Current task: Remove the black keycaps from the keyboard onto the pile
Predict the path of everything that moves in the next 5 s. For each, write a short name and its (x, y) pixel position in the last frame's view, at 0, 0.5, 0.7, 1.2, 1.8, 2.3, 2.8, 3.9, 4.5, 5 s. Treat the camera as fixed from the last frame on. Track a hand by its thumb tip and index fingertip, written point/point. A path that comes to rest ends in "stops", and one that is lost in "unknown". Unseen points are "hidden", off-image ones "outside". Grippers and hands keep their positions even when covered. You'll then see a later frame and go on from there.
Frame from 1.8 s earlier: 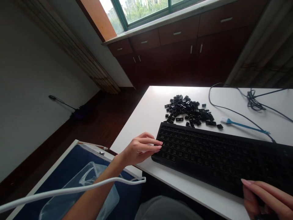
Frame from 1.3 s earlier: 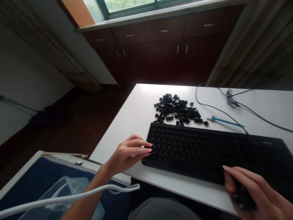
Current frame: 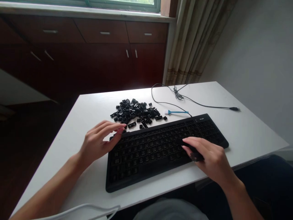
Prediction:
black keycap puller: (196, 156) (206, 164) (156, 184) (132, 182) (130, 185) (132, 170) (133, 181) (137, 176) (133, 181) (133, 181)
long black keycap: (180, 142) (187, 144) (138, 167) (115, 170) (114, 172) (108, 169) (111, 174) stops
left hand: (122, 131)/(127, 125) (123, 133)/(128, 128) (122, 133)/(126, 128) (120, 132)/(125, 129) (120, 133)/(126, 129) (96, 177)/(104, 169) (102, 185)/(107, 180) (103, 184)/(106, 180) (103, 183)/(107, 180) (105, 184)/(106, 175)
right hand: (190, 148)/(186, 140) (195, 153)/(191, 146) (152, 172)/(141, 167) (136, 171)/(116, 174) (137, 172)/(116, 176) (124, 170)/(116, 168) (137, 171)/(115, 178) (131, 176)/(119, 165) (142, 173)/(117, 173) (145, 175)/(118, 173)

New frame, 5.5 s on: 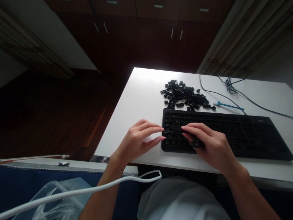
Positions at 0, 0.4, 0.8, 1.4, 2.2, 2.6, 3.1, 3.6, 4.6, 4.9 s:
black keycap puller: (196, 144) (183, 141) (184, 138) (183, 142) (188, 144) (186, 137) (188, 140) (249, 144) outside (282, 162)
long black keycap: (177, 128) (167, 129) (167, 128) (167, 131) (170, 132) (170, 130) (170, 130) (219, 127) (272, 142) (249, 141)
left hand: (161, 139)/(166, 131) (159, 133)/(164, 125) (159, 134)/(165, 125) (160, 136)/(166, 129) (161, 139)/(165, 133) (160, 137)/(166, 131) (160, 136)/(165, 131) (159, 136)/(165, 131) (184, 138)/(195, 130) (198, 143)/(211, 135)
right hand: (192, 138)/(183, 129) (181, 136)/(172, 130) (185, 135)/(171, 128) (182, 139)/(172, 133) (189, 141)/(174, 133) (183, 134)/(176, 127) (182, 136)/(176, 130) (230, 135)/(228, 126) (282, 154)/(287, 147) (267, 155)/(265, 147)

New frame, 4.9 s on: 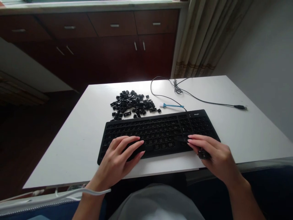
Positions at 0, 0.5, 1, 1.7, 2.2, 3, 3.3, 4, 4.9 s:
black keycap puller: (204, 154) (196, 143) (192, 139) (191, 141) (192, 148) (190, 145) (191, 145) (191, 148) (192, 141)
long black keycap: (182, 139) (178, 134) (176, 132) (177, 133) (176, 140) (176, 135) (176, 135) (177, 140) (177, 136)
left hand: (138, 152)/(143, 142) (140, 152)/(145, 145) (172, 139)/(173, 132) (170, 135)/(172, 133) (170, 142)/(172, 141) (169, 133)/(174, 133) (168, 133)/(174, 132) (167, 144)/(175, 142) (169, 136)/(173, 135)
right hand: (197, 148)/(190, 143) (191, 140)/(183, 135) (188, 136)/(180, 131) (190, 137)/(180, 132) (191, 143)/(179, 138) (193, 140)/(179, 131) (189, 139)/(179, 130) (185, 141)/(178, 136) (186, 137)/(179, 134)

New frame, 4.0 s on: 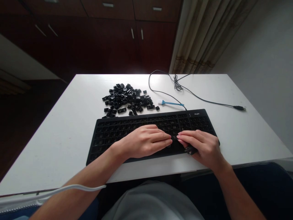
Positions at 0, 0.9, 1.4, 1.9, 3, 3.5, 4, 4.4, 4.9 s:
black keycap puller: (191, 150) (193, 143) (194, 148) (197, 147) (192, 150) (259, 150) (185, 149) (202, 146) (187, 157)
long black keycap: (174, 139) (174, 135) (175, 136) (176, 136) (176, 139) (168, 139) stops
left hand: (166, 146)/(175, 145) (169, 137)/(172, 137) (167, 141)/(174, 139) (171, 139)/(173, 135) (170, 145)/(175, 139) (128, 137)/(136, 129) (64, 168)/(63, 159) (70, 167)/(73, 160) (77, 163)/(80, 157)
right hand: (184, 143)/(178, 137) (186, 138)/(179, 135) (188, 141)/(178, 136) (190, 139)/(180, 134) (185, 145)/(179, 141) (225, 129)/(228, 155) (187, 138)/(193, 162) (186, 131)/(189, 151) (180, 149)/(173, 140)

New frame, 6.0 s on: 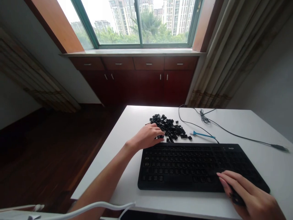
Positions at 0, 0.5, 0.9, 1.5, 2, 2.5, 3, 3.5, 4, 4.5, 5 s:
black keycap puller: (237, 197) (213, 170) (187, 150) (189, 152) (188, 153) (194, 166) (261, 181) (234, 173) (233, 175) (237, 178) (236, 179)
wide black keycap: (160, 136) (161, 137) (171, 141) (172, 144) (175, 144) (180, 147) (242, 162) (221, 160) stops
left hand: (164, 140)/(165, 138) (163, 137)/(165, 138) (169, 138)/(170, 137) (171, 137)/(176, 141) (173, 142)/(176, 143) (177, 150)/(180, 149) (175, 147)/(177, 144) (175, 148)/(177, 145) (176, 150)/(178, 147) stops
right hand: (230, 190)/(221, 177) (205, 161)/(199, 155) (178, 147)/(175, 135) (180, 149)/(178, 144) (179, 150)/(180, 146) (190, 159)/(186, 146) (244, 171)/(245, 162) (224, 165)/(225, 162) (223, 167)/(224, 162) (224, 167)/(224, 163) (224, 169)/(224, 165)

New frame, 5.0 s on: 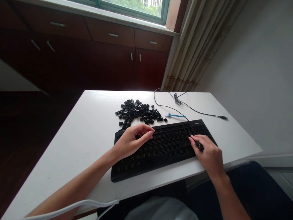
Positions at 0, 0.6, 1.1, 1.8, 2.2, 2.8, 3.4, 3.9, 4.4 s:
black keycap puller: (200, 146) (199, 145) (205, 143) (200, 141) (198, 141) (215, 122) (239, 129) (209, 155) (217, 167)
wide black keycap: (189, 134) (188, 135) (193, 134) (189, 134) (188, 134) (191, 137) (195, 142) (195, 142) (205, 159)
left hand: (153, 134)/(155, 133) (153, 135)/(155, 133) (152, 139)/(155, 137) (153, 142)/(155, 140) stops
right hand: (192, 141)/(192, 138) (192, 141)/(190, 136) (195, 138)/(196, 134) (191, 137)/(192, 135) (190, 138)/(192, 135) (209, 113)/(214, 131) (214, 116)/(217, 135) (200, 146)/(204, 152) (205, 158)/(207, 158)

